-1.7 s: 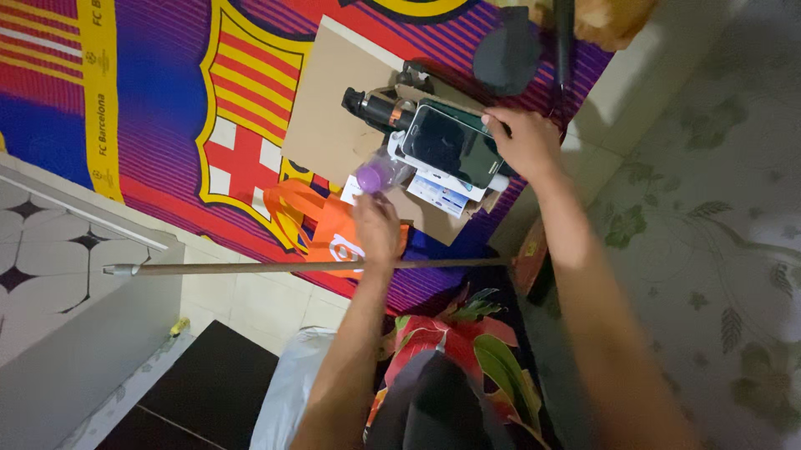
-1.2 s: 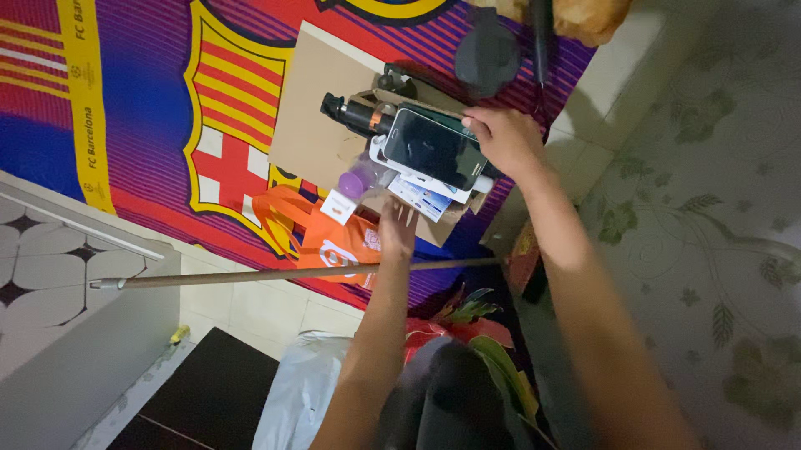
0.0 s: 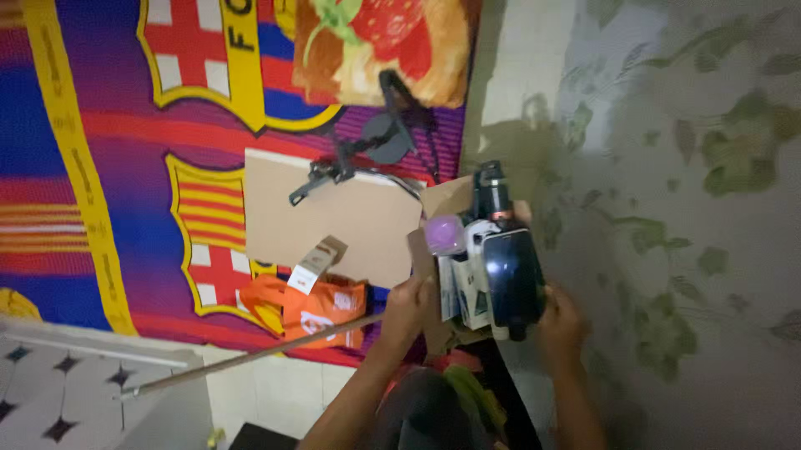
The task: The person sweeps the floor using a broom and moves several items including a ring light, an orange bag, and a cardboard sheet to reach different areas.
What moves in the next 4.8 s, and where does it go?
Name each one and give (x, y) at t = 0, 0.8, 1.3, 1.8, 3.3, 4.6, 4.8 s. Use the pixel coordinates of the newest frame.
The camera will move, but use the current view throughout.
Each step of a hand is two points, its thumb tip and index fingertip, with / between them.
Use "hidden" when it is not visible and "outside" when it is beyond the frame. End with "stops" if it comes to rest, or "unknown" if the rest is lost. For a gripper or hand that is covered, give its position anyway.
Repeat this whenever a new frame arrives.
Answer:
open cardboard box filled with gadgets: (476, 262) (536, 134) (533, 122) (531, 107) stops
black ring light: (400, 115) (400, 115) (400, 115) (400, 115) (458, 78) outside outside
left hand: (429, 280)/(427, 281) (493, 126)/(488, 136) (493, 111)/(486, 118) (491, 193)/(487, 174) (347, 175)/(364, 175) (427, 77)/(414, 56) (440, 78)/(424, 44)
right hand: (548, 289)/(548, 285) (576, 163)/(574, 162) (572, 147)/(570, 144) (525, 151)/(538, 134) (452, 210)/(486, 65) (514, 45)/outside outside

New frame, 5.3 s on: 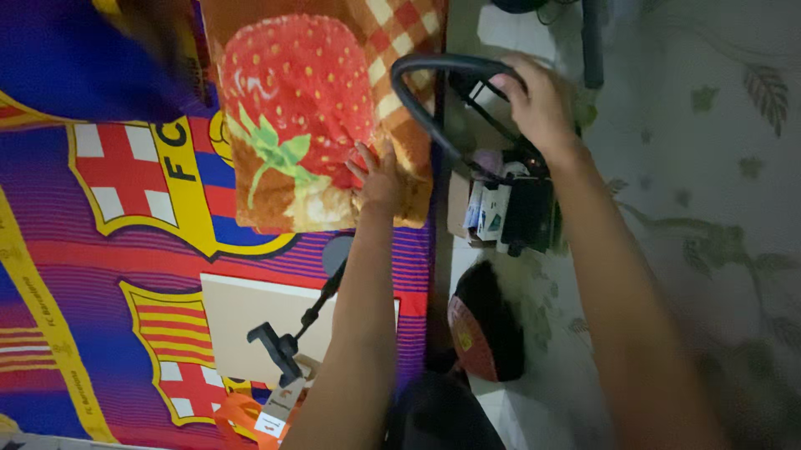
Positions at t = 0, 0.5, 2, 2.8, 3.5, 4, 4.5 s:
black ring light: (457, 106) (520, 41) (525, 110) (534, 101) (464, 128) stops
black phone stand with round base: (313, 306) (313, 306) (313, 306) (313, 306) (313, 306) (442, 248) (515, 115)
left hand: (399, 177)/(388, 143) (405, 179)/(399, 146) (413, 170)/(407, 135) (423, 159)/(408, 119) (467, 213)/(448, 179) (230, 145)/(234, 131) (384, 172)/(368, 129)
right hand: (498, 77)/(501, 62) (525, 52)/(534, 41) (509, 121)/(507, 114) (513, 115)/(518, 106) (351, 286)/(358, 255) (428, 231)/(429, 228) (521, 126)/(517, 107)

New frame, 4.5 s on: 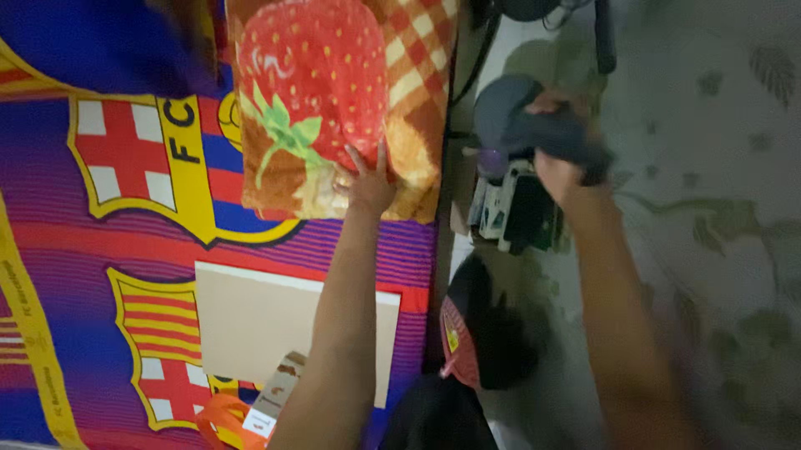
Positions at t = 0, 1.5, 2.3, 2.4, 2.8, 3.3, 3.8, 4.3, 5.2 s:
broom with wooden handle: (453, 356) (453, 356) (408, 405) (403, 406) (408, 427) (398, 425) outside outside outside
left hand: (397, 182)/(382, 141) (409, 177)/(390, 136) (389, 438)/(378, 432) outside outside/(347, 438) (365, 435)/(361, 417) outside (262, 400)/(262, 384) outside
right hand: (538, 137)/(534, 118) (502, 240)/(496, 248) (498, 243)/(491, 250) (500, 262)/(494, 270) (516, 372)/(506, 373) outside outside outside outside

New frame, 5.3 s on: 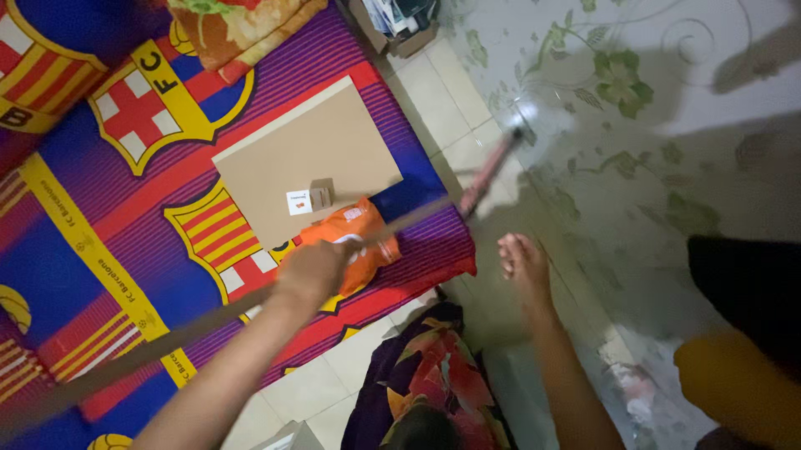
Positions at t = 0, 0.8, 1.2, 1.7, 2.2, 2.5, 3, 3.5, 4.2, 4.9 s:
broom with wooden handle: (300, 278) (368, 281) (363, 318) (396, 338) (354, 331) (368, 324) (373, 335) (368, 345) (367, 339) (370, 332)
small white carton: (308, 200) (308, 200) (308, 200) (308, 200) (324, 211) (341, 197) (415, 239) (412, 230) stops
flat cardboard sheet: (308, 160) (308, 160) (308, 160) (308, 160) (308, 160) (308, 160) (308, 160) (328, 162) (521, 100) (511, 51)
small thin stick: (539, 240) (549, 225) (561, 222) hidden hidden hidden hidden hidden hidden hidden
left hand: (338, 260)/(345, 253) (417, 240)/(415, 239) (411, 293)/(411, 285) (427, 325)/(428, 320) (394, 311)/(391, 293) (396, 304)/(400, 287) (399, 312)/(403, 299) (396, 318)/(403, 294) (400, 313)/(405, 293) (399, 308)/(406, 287)
right hand: (509, 237)/(502, 246) (565, 209)/(556, 221) (570, 231)/(560, 239) (449, 212)/(444, 214) (350, 218)/(344, 182) (363, 201)/(361, 172) (442, 251)/(426, 216) (412, 167)/(422, 153) (651, 102)/(658, 117) (588, 50)/(589, 51)

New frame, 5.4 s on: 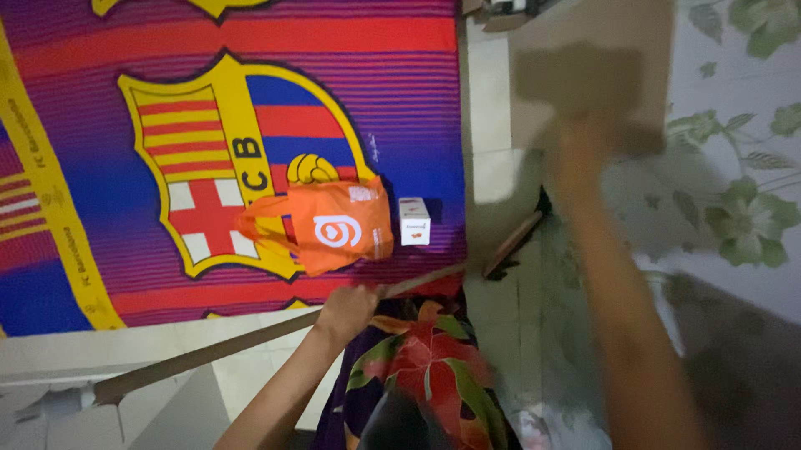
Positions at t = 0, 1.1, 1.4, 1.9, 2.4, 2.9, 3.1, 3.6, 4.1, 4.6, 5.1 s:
broom with wooden handle: (313, 319) (283, 309) (291, 302) (306, 301) (306, 300) (340, 288) stops
small white carton: (414, 221) (512, 175) (501, 168) (507, 152) stops
orange tote bag: (338, 225) (338, 225) (338, 225) (338, 225) (389, 151) (516, 76) (507, 65) (518, 4) (518, 4) (518, 4) (507, 68)
left hand: (367, 303)/(378, 285) (362, 285)/(375, 272) (362, 283)/(383, 262) (373, 286)/(387, 274) (379, 287)/(376, 280) (407, 126)/(386, 71) (416, 115)/(392, 54) (411, 118)/(387, 62) (409, 122)/(386, 70) (403, 123)/(380, 68) (394, 110)/(377, 56)
right hand: (547, 153)/(568, 110) (525, 189)/(529, 169) (520, 170)/(517, 157) (355, 202)/(355, 169) (419, 159)/(419, 149) (542, 95)/(552, 93) (524, 100)/(530, 107) (485, 47)/(488, 39) (480, 40)/(490, 4) (474, 31)/(489, 2) (519, 114)/(523, 103)

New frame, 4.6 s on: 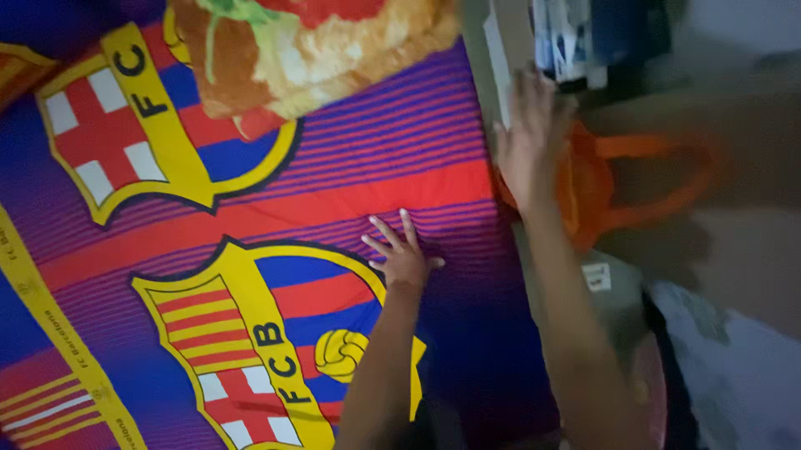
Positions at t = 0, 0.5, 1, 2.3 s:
broom with wooden handle: (657, 381) (657, 381) outside outside
orange tote bag: (576, 185) (570, 182) (531, 194) (531, 194)
left hand: (445, 263)/(401, 209) (431, 269)/(391, 215) outside outside
right hand: (508, 131)/(521, 95) (599, 208)/(602, 191) (569, 431)/(589, 411) outside

